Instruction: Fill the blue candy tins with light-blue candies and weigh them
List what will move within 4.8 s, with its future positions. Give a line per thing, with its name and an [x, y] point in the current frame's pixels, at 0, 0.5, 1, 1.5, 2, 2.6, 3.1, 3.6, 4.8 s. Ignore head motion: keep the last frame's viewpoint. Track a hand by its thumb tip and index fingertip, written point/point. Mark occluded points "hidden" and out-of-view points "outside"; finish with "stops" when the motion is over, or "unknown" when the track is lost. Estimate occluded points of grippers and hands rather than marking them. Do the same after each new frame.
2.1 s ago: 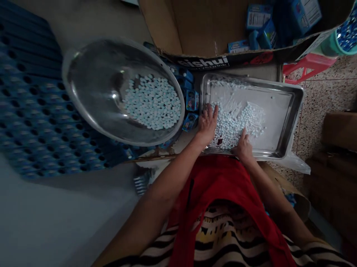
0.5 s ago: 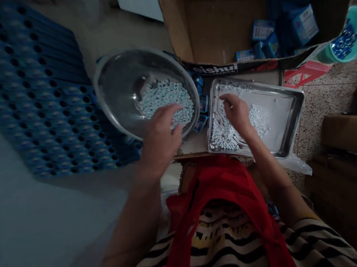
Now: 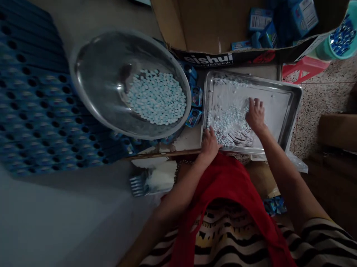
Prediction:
handful of light-blue candies: hidden [227, 132] [226, 131] [231, 133] [146, 108] hidden hidden hidden hidden
handful of light-blue candies: hidden hidden hidden hidden hidden [220, 136] [222, 135] [224, 135] [144, 103]
left hand: [220, 145]/[212, 127] [214, 136]/[219, 115] [217, 131]/[228, 124] [224, 134]/[232, 132] unknown
right hand: [248, 114]/[245, 102] [236, 145]/[246, 128] [223, 139]/[231, 125] [227, 137]/[231, 131] [158, 116]/[149, 102] [225, 123]/[221, 120] [227, 143]/[230, 127] [220, 140]/[223, 130] [161, 114]/[143, 90]

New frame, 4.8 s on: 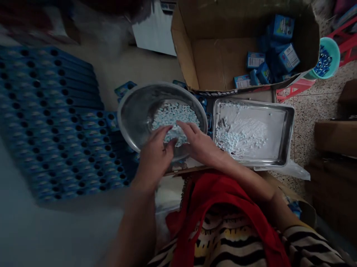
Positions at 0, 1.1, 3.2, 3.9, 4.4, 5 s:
rectangular steel tray: [253, 133] [251, 144] [258, 141] [256, 138] stops
left hand: [175, 137]/[174, 126] [224, 176]/[220, 169] [219, 154]/[216, 152] [231, 125]/[230, 118] [227, 131]/[230, 120] [226, 133]/[227, 117]
right hand: [186, 140]/[174, 124] [252, 107]/[251, 108] [287, 135]/[290, 135] [243, 124]/[236, 120] [244, 128]/[235, 120] [239, 133]/[238, 120]

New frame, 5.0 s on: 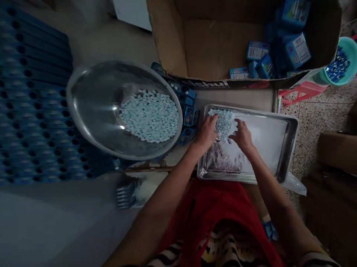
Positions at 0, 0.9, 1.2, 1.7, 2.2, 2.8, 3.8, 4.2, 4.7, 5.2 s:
handful of light-blue candies: [225, 130] [225, 137] [137, 129] hidden hidden hidden hidden hidden hidden hidden
handful of light-blue candies: hidden hidden hidden hidden [225, 134] [227, 136] [204, 145] hidden hidden hidden
left hand: [216, 134]/[219, 116] [216, 142]/[227, 128] [146, 136]/[145, 114] [212, 147]/[212, 136] [220, 141]/[219, 130] [221, 139]/[227, 130] [195, 152]/[205, 145] [145, 158]/[148, 149] [190, 157]/[191, 160] [192, 151]/[194, 144]
right hand: [231, 136]/[232, 121] [224, 144]/[225, 131] [151, 139]/[136, 122] [216, 123]/[209, 118] [233, 131]/[224, 124] [231, 141]/[228, 132] [199, 150]/[199, 138] [199, 122]/[191, 108] [220, 139]/[222, 126] [213, 131]/[213, 128]

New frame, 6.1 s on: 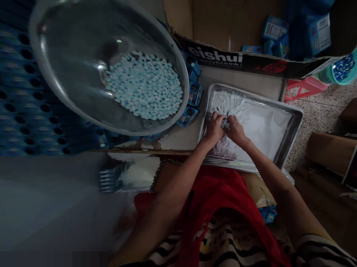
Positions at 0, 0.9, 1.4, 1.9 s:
handful of light-blue candies: [225, 124] [224, 133] [197, 122] [125, 93]
left hand: [223, 128]/[226, 120] [219, 139]/[223, 129] [228, 127]/[230, 131] [120, 84]/[123, 82]
right hand: [228, 129]/[225, 122] [227, 139]/[226, 129] [232, 126]/[230, 134] [137, 90]/[138, 87]

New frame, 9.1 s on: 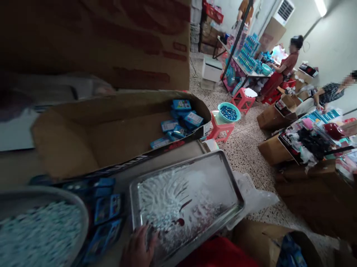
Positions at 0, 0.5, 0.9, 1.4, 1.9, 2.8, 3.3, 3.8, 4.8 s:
handful of light-blue candies: [163, 220] [163, 220] [167, 216] [169, 217] [161, 234] [157, 227] [137, 232] [106, 240] hidden
left hand: [155, 236]/[153, 224] [164, 232]/[150, 220] [171, 224]/[160, 212] [168, 222]/[165, 214] [160, 224]/[159, 225] [153, 217]/[153, 214] unknown

